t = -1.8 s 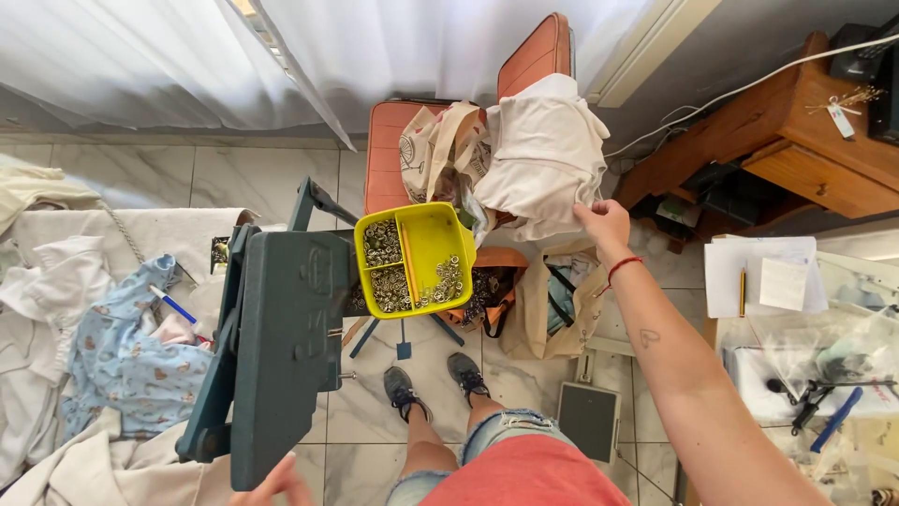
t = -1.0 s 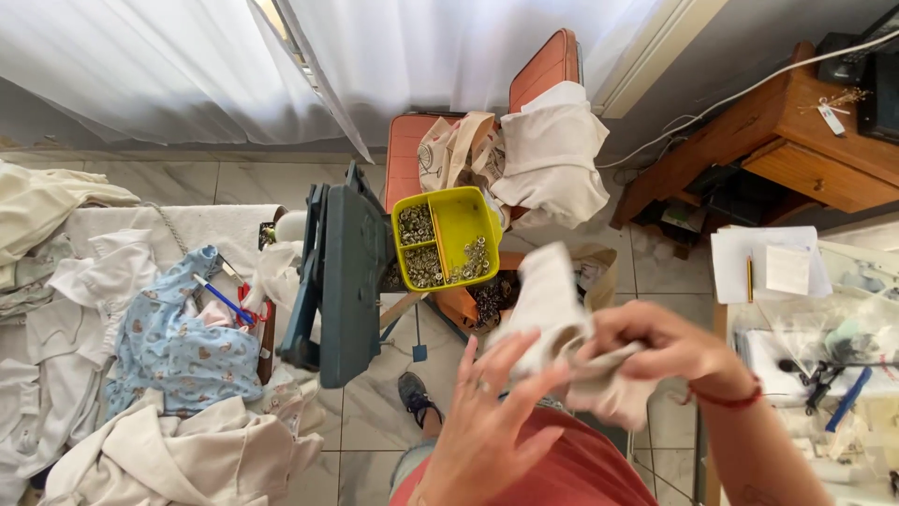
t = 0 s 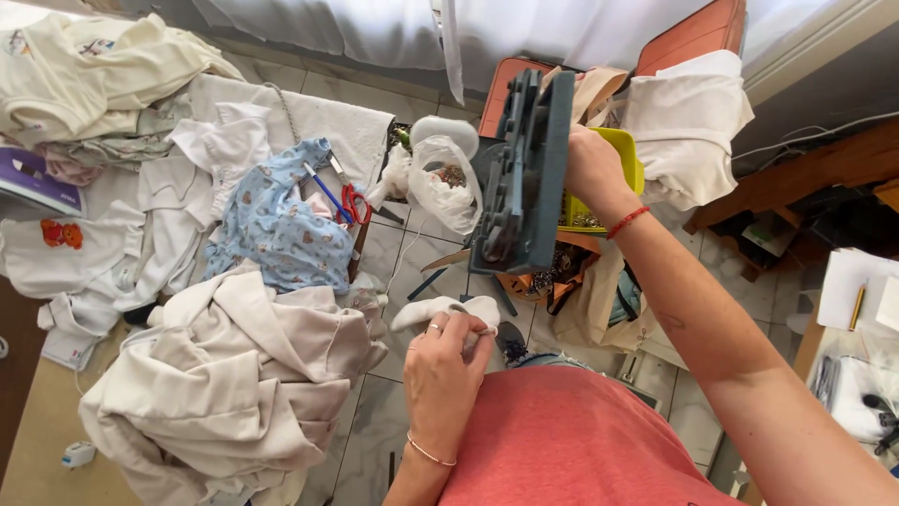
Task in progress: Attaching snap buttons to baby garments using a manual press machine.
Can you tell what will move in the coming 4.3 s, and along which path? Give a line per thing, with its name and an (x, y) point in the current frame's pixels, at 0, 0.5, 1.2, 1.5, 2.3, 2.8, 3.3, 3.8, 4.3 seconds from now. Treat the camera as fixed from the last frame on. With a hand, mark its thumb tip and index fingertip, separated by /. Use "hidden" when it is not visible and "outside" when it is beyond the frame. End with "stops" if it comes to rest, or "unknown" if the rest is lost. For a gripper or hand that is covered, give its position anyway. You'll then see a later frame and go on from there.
small cream baby garment: (449, 318) (484, 308) (492, 342) (489, 339) (487, 336) (484, 321) (494, 330) stops
left hand: (486, 335)/(480, 333) (466, 324)/(457, 332) (482, 326)/(479, 330) (481, 327)/(478, 331) (480, 325)/(478, 324) (486, 321)/(484, 321) (491, 323)/(489, 323) stops
right hand: (556, 156)/(563, 160) (558, 158)/(561, 162) (563, 156)/(559, 161) (538, 225)/(534, 219) (516, 260)/(509, 232) (596, 220)/(600, 209) (591, 215)/(590, 210) (590, 213)/(584, 209) (595, 198)/(587, 183)

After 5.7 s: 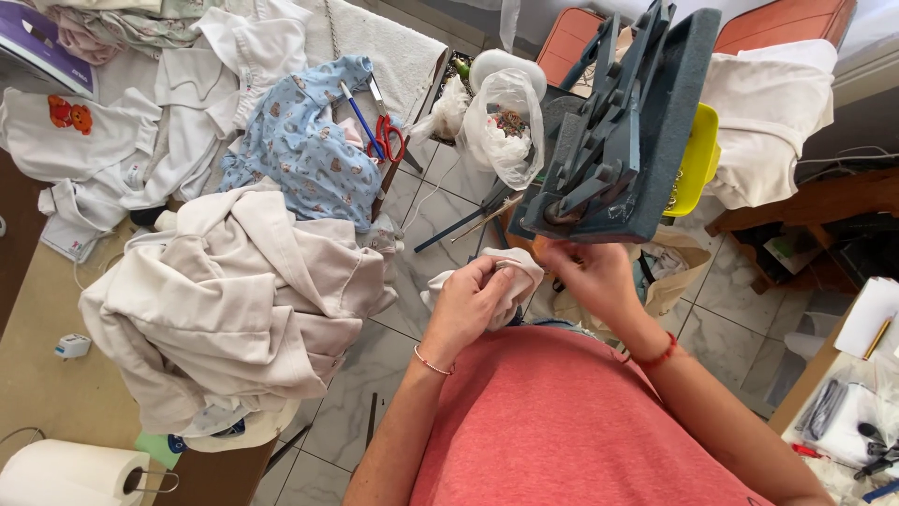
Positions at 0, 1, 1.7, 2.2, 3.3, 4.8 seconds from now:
small cream baby garment: (500, 284) (512, 247) (483, 220) (466, 227) (500, 265) (511, 277)
left hand: (508, 271)/(519, 267) (514, 220)/(513, 226) (513, 218)/(510, 225) (512, 224)/(511, 226) (521, 273)/(520, 272) (523, 270)/(524, 268)
right hand: (534, 260)/(544, 245) (539, 237)/(537, 223) (537, 237)/(538, 221) (536, 229)/(542, 205) (608, 189)/(611, 177) (650, 182)/(652, 187)

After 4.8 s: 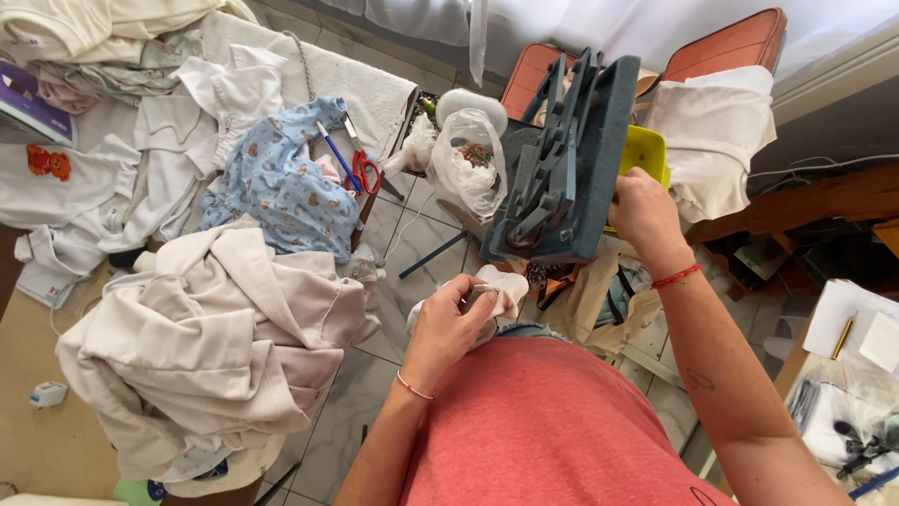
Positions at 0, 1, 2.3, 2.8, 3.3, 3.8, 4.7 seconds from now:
small cream baby garment: (485, 299) (480, 299) (468, 300) (472, 300) (495, 307) (488, 281) (459, 269)
left hand: (495, 293)/(496, 291) (488, 292)/(488, 288) (487, 291)/(490, 287) (443, 288)/(445, 282) (509, 308)/(509, 296) (489, 255)/(488, 257) (481, 248)/(481, 249)
right hand: (613, 203)/(615, 207) (502, 248)/(512, 241) (510, 275)/(516, 267) (555, 299)/(546, 291) (527, 316)/(517, 281) (515, 253)/(519, 238) (507, 251)/(517, 233)

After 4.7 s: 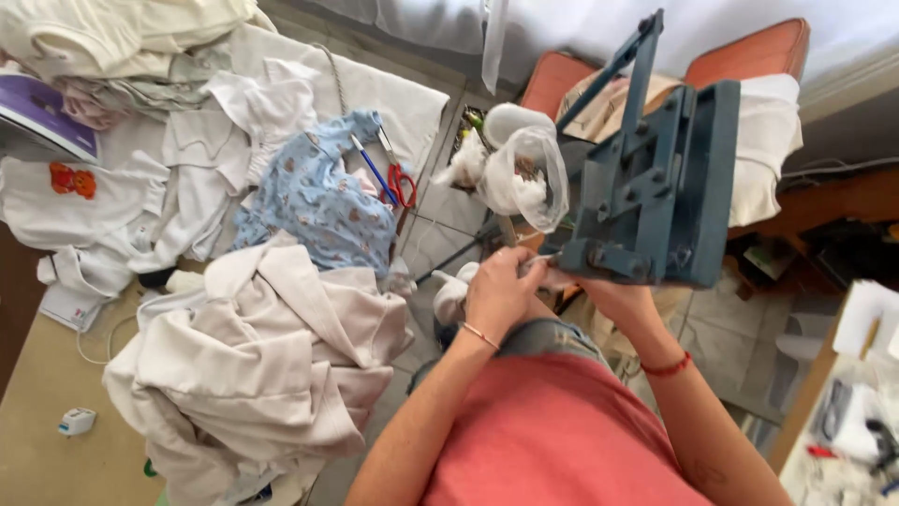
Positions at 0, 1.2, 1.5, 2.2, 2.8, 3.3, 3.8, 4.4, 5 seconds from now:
small cream baby garment: (513, 281) (573, 321) (541, 315) (559, 317) (562, 318) (564, 316) (555, 323) (549, 324) (545, 323)
left hand: (541, 260)/(538, 261) (583, 321)/(579, 309) (569, 314)/(566, 304) (574, 315)/(568, 305) (572, 316)/(565, 306) (577, 317)/(575, 305) (571, 318)/(567, 305) (567, 320)/(565, 308) (496, 364)/(481, 332)
right hand: (560, 262)/(569, 243) (633, 156)/(633, 153) (623, 186)/(616, 177) (563, 274)/(559, 254) (611, 230)/(617, 237) (655, 222)/(662, 216) (581, 247)/(600, 245) (569, 278)/(567, 261) (662, 285)/(652, 272)

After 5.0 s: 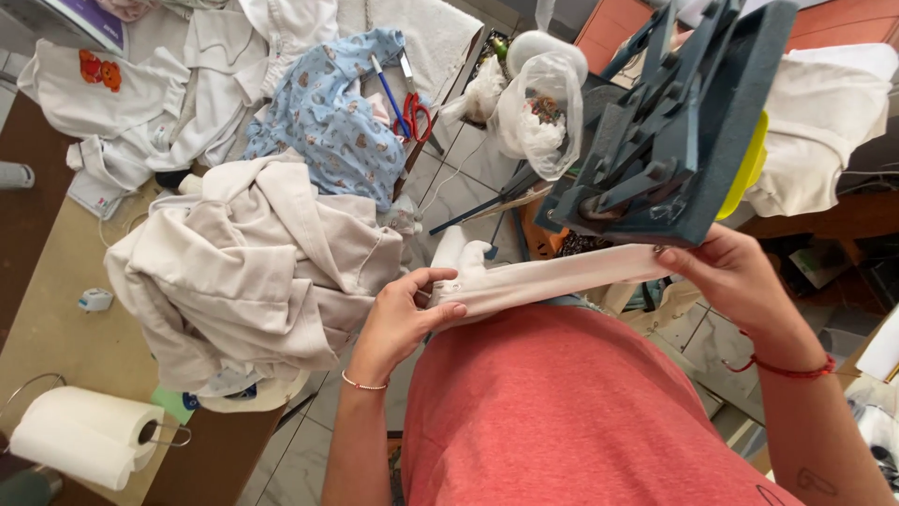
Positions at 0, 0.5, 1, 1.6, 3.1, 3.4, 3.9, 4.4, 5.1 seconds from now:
small cream baby garment: (527, 278) (396, 352) (356, 300) (381, 274) (394, 343) (408, 346) (458, 286) (553, 272) (548, 243)
left hand: (465, 309)/(459, 276) (280, 418)/(270, 402) (363, 333)/(358, 309) (420, 324)/(394, 286) (398, 325)/(397, 310) (405, 307)/(404, 303) (476, 279)/(473, 278) (554, 244)/(556, 247) (555, 219)/(550, 219)
right hand: (663, 259)/(655, 243) (544, 279)/(542, 272) (377, 315)/(376, 303) (426, 342)/(388, 309) (425, 322)/(434, 285) (427, 318)/(434, 271) (487, 292)/(480, 284) (585, 250)/(580, 250) (570, 221)/(577, 207)

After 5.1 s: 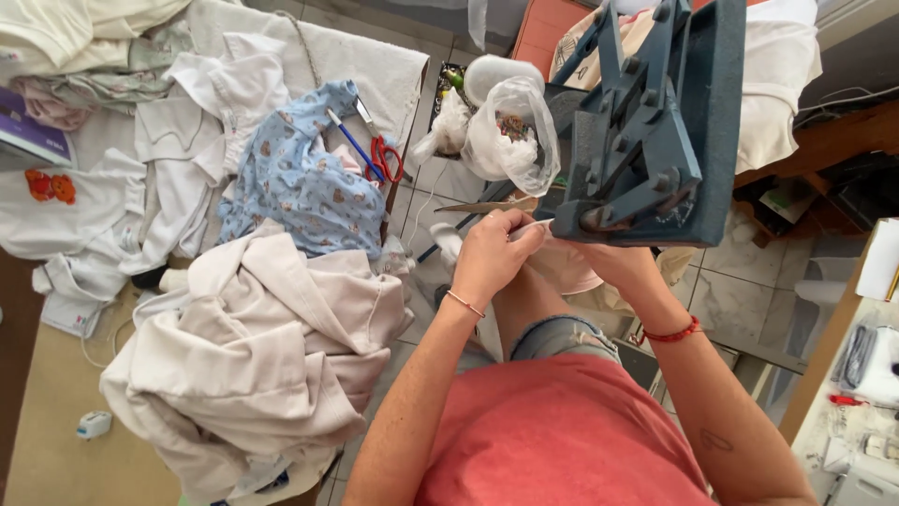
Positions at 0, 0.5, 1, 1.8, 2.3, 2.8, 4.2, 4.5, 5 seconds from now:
small cream baby garment: (541, 256) (523, 233) (505, 233) (558, 292) (548, 293) (544, 304) (547, 306) (543, 310) (532, 312)
left hand: (542, 232)/(537, 232) (542, 227)/(538, 230) (539, 231)/(536, 233) (579, 294)/(577, 295) (523, 291)/(536, 295) (518, 295)/(529, 301) (532, 299)/(542, 302) (531, 298)/(544, 301) (522, 298)/(534, 300)
right hand: (556, 229)/(559, 213) (564, 237)/(563, 225) (577, 244)/(570, 236) (643, 122)/(655, 134) (633, 105)/(643, 104) (638, 143)/(646, 151) (672, 162)/(672, 150) (652, 169)/(653, 168) (555, 237)/(555, 220)

